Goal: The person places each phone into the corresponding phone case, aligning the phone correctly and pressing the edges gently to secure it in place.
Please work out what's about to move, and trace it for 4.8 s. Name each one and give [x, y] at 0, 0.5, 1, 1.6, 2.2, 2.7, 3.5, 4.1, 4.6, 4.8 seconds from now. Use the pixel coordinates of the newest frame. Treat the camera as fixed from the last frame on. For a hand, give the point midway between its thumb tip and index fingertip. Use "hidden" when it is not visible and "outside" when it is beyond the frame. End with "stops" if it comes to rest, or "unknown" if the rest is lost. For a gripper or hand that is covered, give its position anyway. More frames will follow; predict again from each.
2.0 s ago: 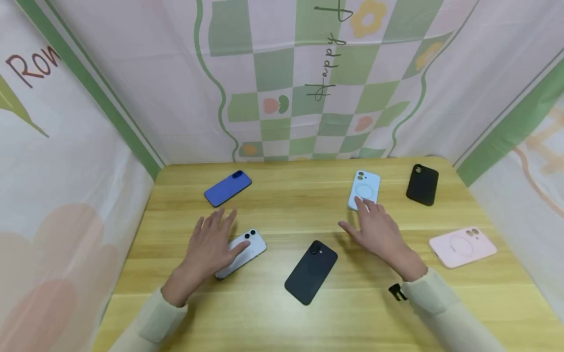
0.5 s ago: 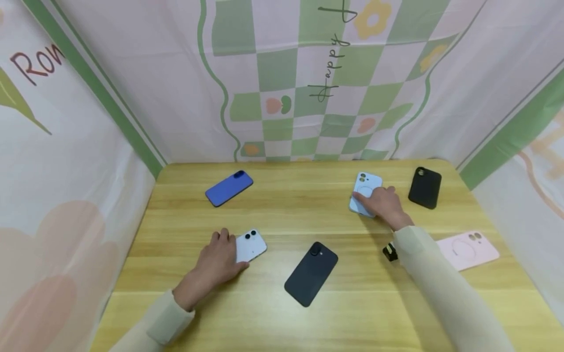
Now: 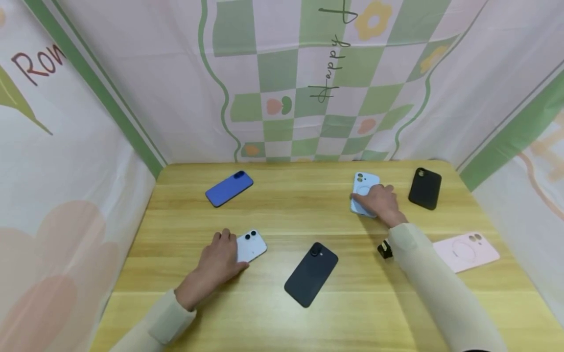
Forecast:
white phone: [242, 252] [242, 252] [242, 252] [242, 240] [249, 223] [260, 223] [269, 226] [276, 226] hidden hidden
light blue phone case: [365, 194] [361, 193] [361, 191] [359, 190] [343, 191] [319, 196] [287, 209] [275, 216] stops
left hand: [252, 253] [253, 253] [254, 251] [254, 232] [260, 209] [272, 209] [279, 201] stops
right hand: [374, 200] [375, 193] [375, 188] [372, 184] [353, 187] [330, 192] [297, 202] [286, 208] [289, 209] [293, 206]

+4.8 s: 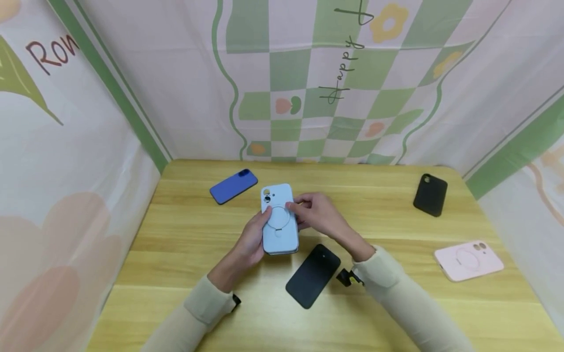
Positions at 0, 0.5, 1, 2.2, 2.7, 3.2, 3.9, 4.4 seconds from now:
light blue phone case: [279, 218] [283, 224] [289, 229] stops
left hand: [285, 205] [288, 208] [297, 212] [298, 215] [293, 212] [294, 212] [295, 213] [298, 221]
right hand: [299, 206] [301, 189] [295, 199] [297, 201] [304, 204] stops

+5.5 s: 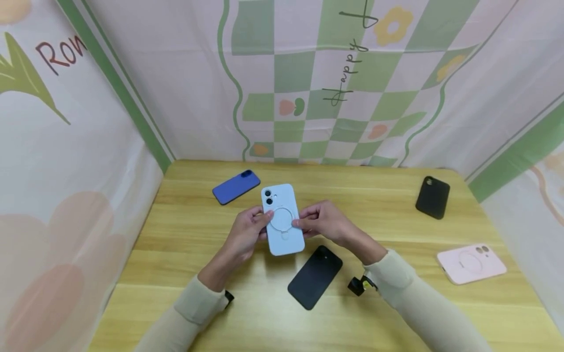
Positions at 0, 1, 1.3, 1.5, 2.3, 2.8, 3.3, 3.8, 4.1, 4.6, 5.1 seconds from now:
light blue phone case: [283, 220] [291, 244] [287, 230] [284, 225] [286, 224] [288, 227] [285, 223] [286, 226] [284, 225] [279, 220] [280, 220]
left hand: [285, 211] [291, 220] [282, 211] [277, 206] [277, 208] [279, 209] [276, 208] [277, 209] [275, 209] [271, 207] [270, 207]
right hand: [304, 224] [313, 241] [311, 226] [315, 222] [320, 219] [322, 219] [319, 216] [319, 219] [318, 217] [314, 224] [314, 231]

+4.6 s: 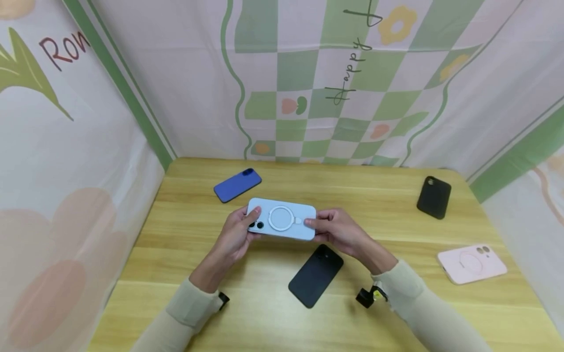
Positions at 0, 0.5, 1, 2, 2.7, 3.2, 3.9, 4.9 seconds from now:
light blue phone case: [281, 219] [282, 219] [281, 220] [279, 213] [273, 230] [259, 247] [257, 253] [258, 255]
left hand: [272, 205] [272, 205] [273, 206] [284, 213] [278, 228] [266, 248] [264, 253] [258, 247]
right hand: [316, 223] [316, 230] [312, 231] [308, 222] [293, 227] [285, 250] [283, 258] [289, 250]

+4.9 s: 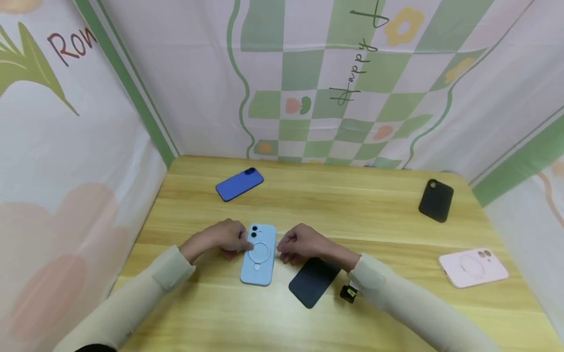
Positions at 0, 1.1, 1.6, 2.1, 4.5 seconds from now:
pink phone case: [474, 267] [474, 267] [474, 267] hidden [451, 251]
left hand: [259, 246] [314, 245] [326, 268] [332, 272] [332, 265]
right hand: [290, 250] [429, 235] [480, 270] unknown

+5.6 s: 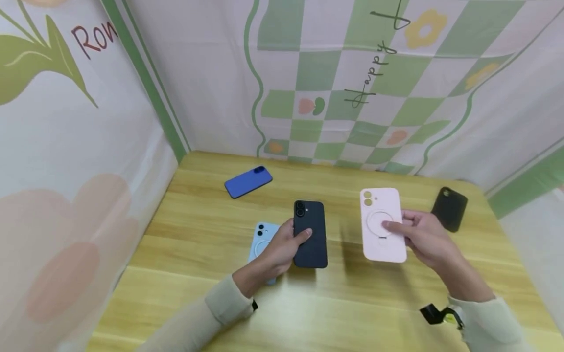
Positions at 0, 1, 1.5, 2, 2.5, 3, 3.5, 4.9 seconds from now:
black phone: [310, 235] [312, 238] [317, 237] [317, 240] [315, 242] [319, 247] hidden hidden
pink phone case: [383, 225] [328, 226] [318, 228] [317, 232] [316, 236] [321, 242] [322, 244] [317, 243]
left hand: [323, 223] [327, 218] [327, 218] [329, 220] [331, 226] [336, 231] [338, 233] [333, 230]
right hand: [394, 222] [339, 223] [330, 226] [335, 227] [346, 206] [335, 209] [337, 211] [340, 214]

